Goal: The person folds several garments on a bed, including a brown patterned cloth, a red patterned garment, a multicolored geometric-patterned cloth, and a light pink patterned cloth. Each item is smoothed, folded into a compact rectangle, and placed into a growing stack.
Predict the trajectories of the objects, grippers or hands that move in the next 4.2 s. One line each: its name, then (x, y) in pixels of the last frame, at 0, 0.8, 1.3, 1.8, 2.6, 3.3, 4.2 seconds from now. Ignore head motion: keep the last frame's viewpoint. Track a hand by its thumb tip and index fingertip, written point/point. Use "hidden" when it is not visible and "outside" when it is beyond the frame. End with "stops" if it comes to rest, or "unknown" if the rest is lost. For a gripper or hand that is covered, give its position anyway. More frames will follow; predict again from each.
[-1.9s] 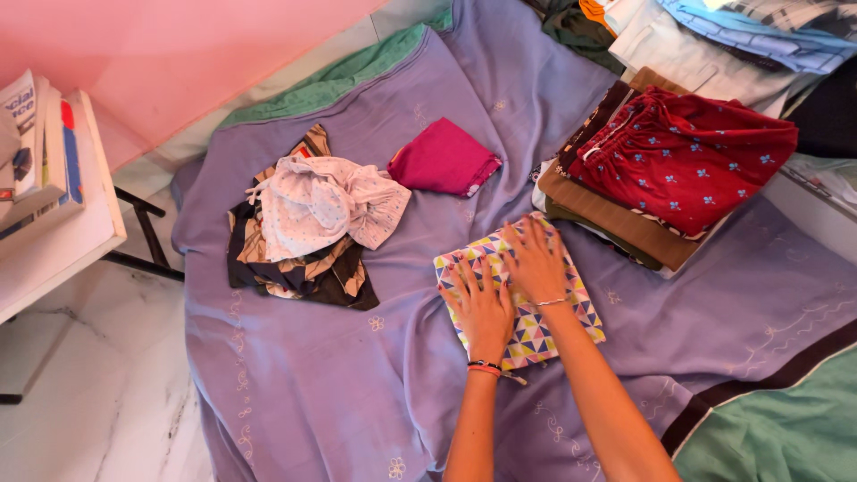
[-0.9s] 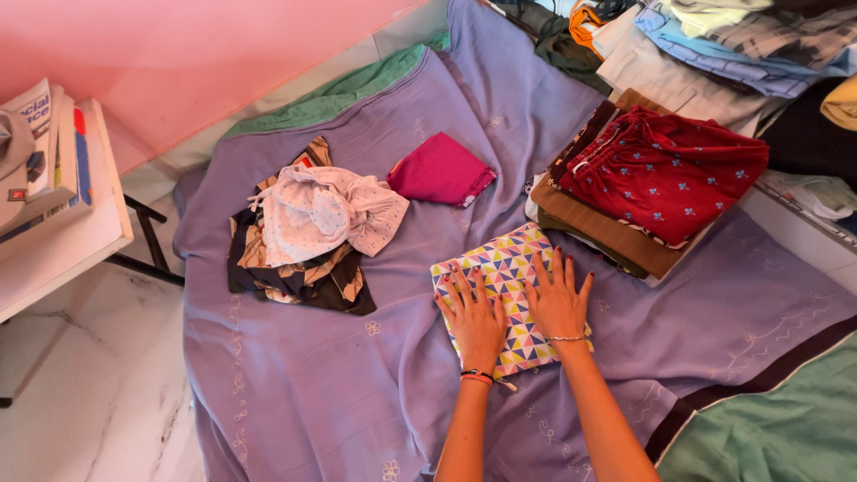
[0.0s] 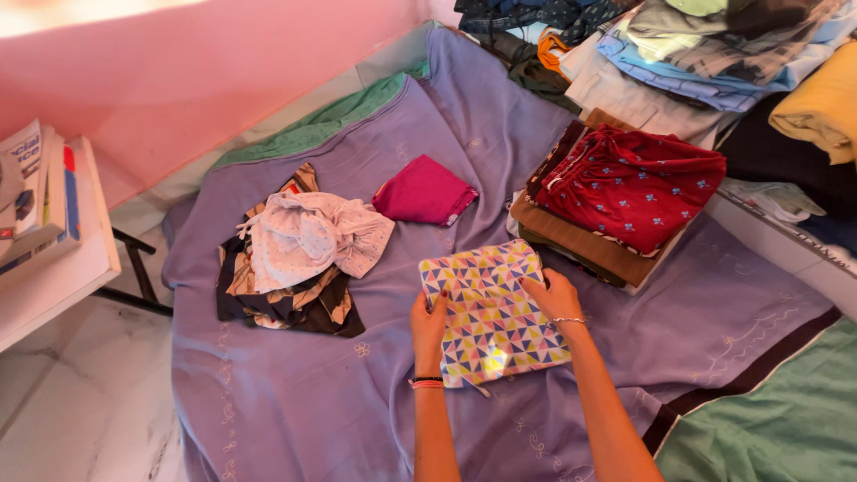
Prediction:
multicolored geometric-patterned cloth: (495, 313) (635, 179) stops
light pink dotted pants: (316, 237) (316, 237) (316, 237) (316, 237) (316, 237) (308, 221) (316, 233)
left hand: (444, 292)/(445, 292) (583, 135)/(576, 91) (626, 151)/(616, 115) (623, 157)/(615, 124) (560, 227)/(546, 183) (341, 243)/(319, 217) (348, 257)/(333, 252)
right hand: (522, 281)/(536, 282) (680, 178)/(733, 175) (633, 158)/(662, 126) (633, 162)/(661, 130) (604, 194)/(654, 182) (371, 246)/(364, 223) (386, 266)/(375, 266)

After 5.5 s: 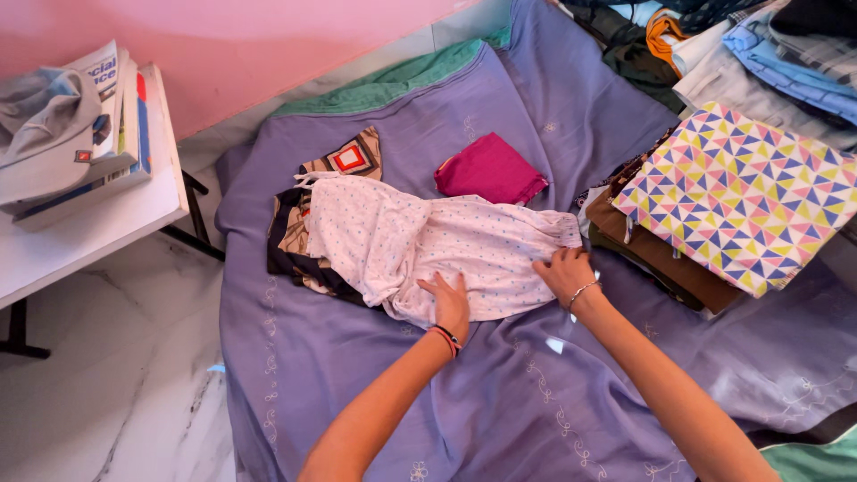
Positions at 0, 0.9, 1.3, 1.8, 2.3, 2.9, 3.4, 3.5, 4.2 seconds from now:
light pink dotted pants: (435, 250) (480, 221) (474, 214) (435, 299) (442, 300) (445, 305) (478, 287) (483, 282) (493, 289)
left hand: (456, 307)/(460, 273) (430, 201)/(429, 201) (445, 223)/(437, 211) (495, 300)/(500, 288) (464, 257)/(453, 255) (471, 291)/(463, 275) (467, 251)/(465, 247) (456, 243)/(455, 243) (455, 238)/(449, 232)
right hand: (558, 281)/(546, 264) (591, 169)/(594, 163) (606, 189)/(600, 178) (564, 281)/(558, 264) (533, 266)/(537, 254) (549, 264)/(546, 252) (630, 264)/(620, 245) (646, 263)/(633, 244) (674, 280)/(674, 273)

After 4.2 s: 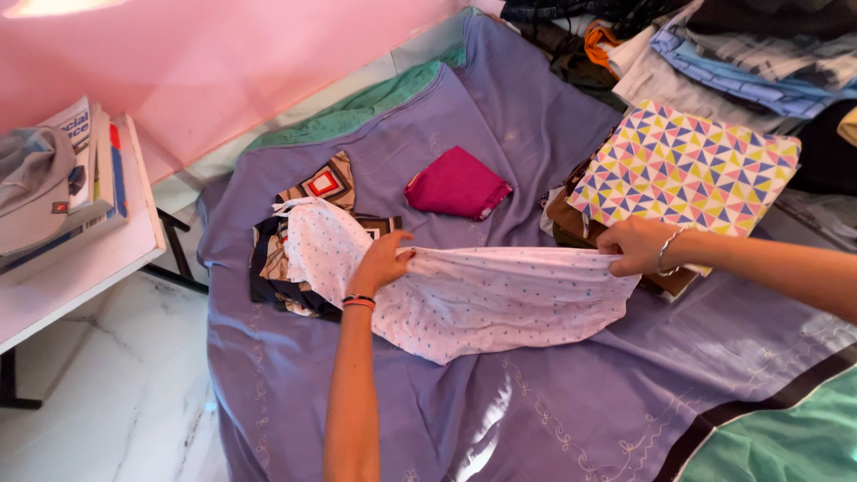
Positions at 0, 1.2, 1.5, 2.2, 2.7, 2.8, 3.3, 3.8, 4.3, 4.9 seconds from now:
light pink dotted pants: (453, 297) (439, 333) (430, 335) (456, 325) (469, 304) (463, 301) (455, 288) (459, 296) (452, 293) (443, 297)
left hand: (416, 253)/(411, 248) (377, 297)/(369, 280) (350, 278)/(351, 266) (385, 309)/(381, 288) (342, 303)/(329, 296) (317, 306)/(303, 292) (308, 330)/(314, 314) (333, 338)/(308, 335) (341, 358)/(329, 359) (350, 361)/(335, 345)
right hand: (621, 270)/(620, 263) (473, 271)/(465, 268) (403, 275)/(396, 270) (443, 273)/(458, 271) (494, 243)/(496, 249) (495, 247)/(504, 248) (505, 210)/(509, 209) (417, 287)/(399, 258) (370, 322)/(369, 287) (532, 287)/(558, 261)

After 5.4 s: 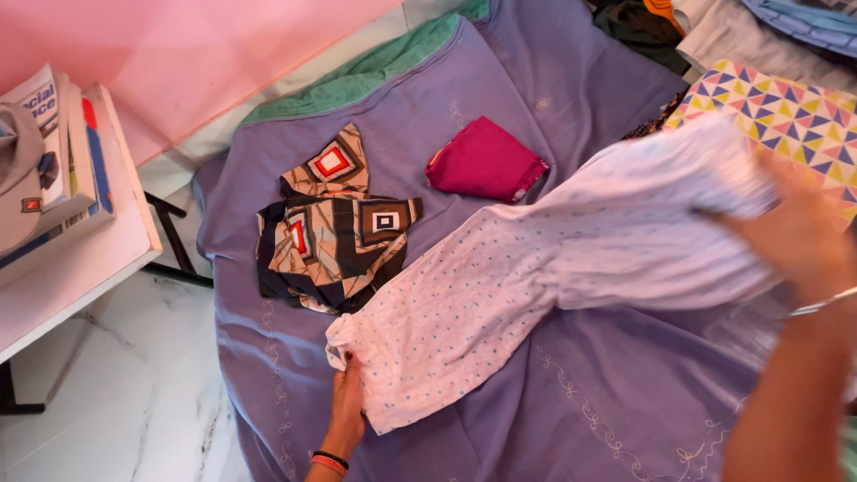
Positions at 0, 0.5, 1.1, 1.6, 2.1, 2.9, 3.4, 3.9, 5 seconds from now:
light pink dotted pants: (546, 261) (625, 270) (619, 274) (637, 260) (644, 254) (645, 256) (638, 253) stops
left hand: (352, 354)/(366, 350) (410, 377)/(398, 349) (454, 383)/(418, 343) (421, 313)/(422, 303) (439, 302)/(429, 291) (436, 321)/(431, 320) (454, 342)/(468, 290) (463, 372)/(480, 297) (467, 386)/(473, 298)
right hand: (702, 216)/(745, 179) (729, 177)/(749, 148) (464, 343)/(469, 305) (511, 272)/(509, 256) (513, 249)/(510, 239) (474, 303)/(482, 268) (498, 292)/(497, 262) (535, 258)/(533, 228) (510, 290)/(516, 253)

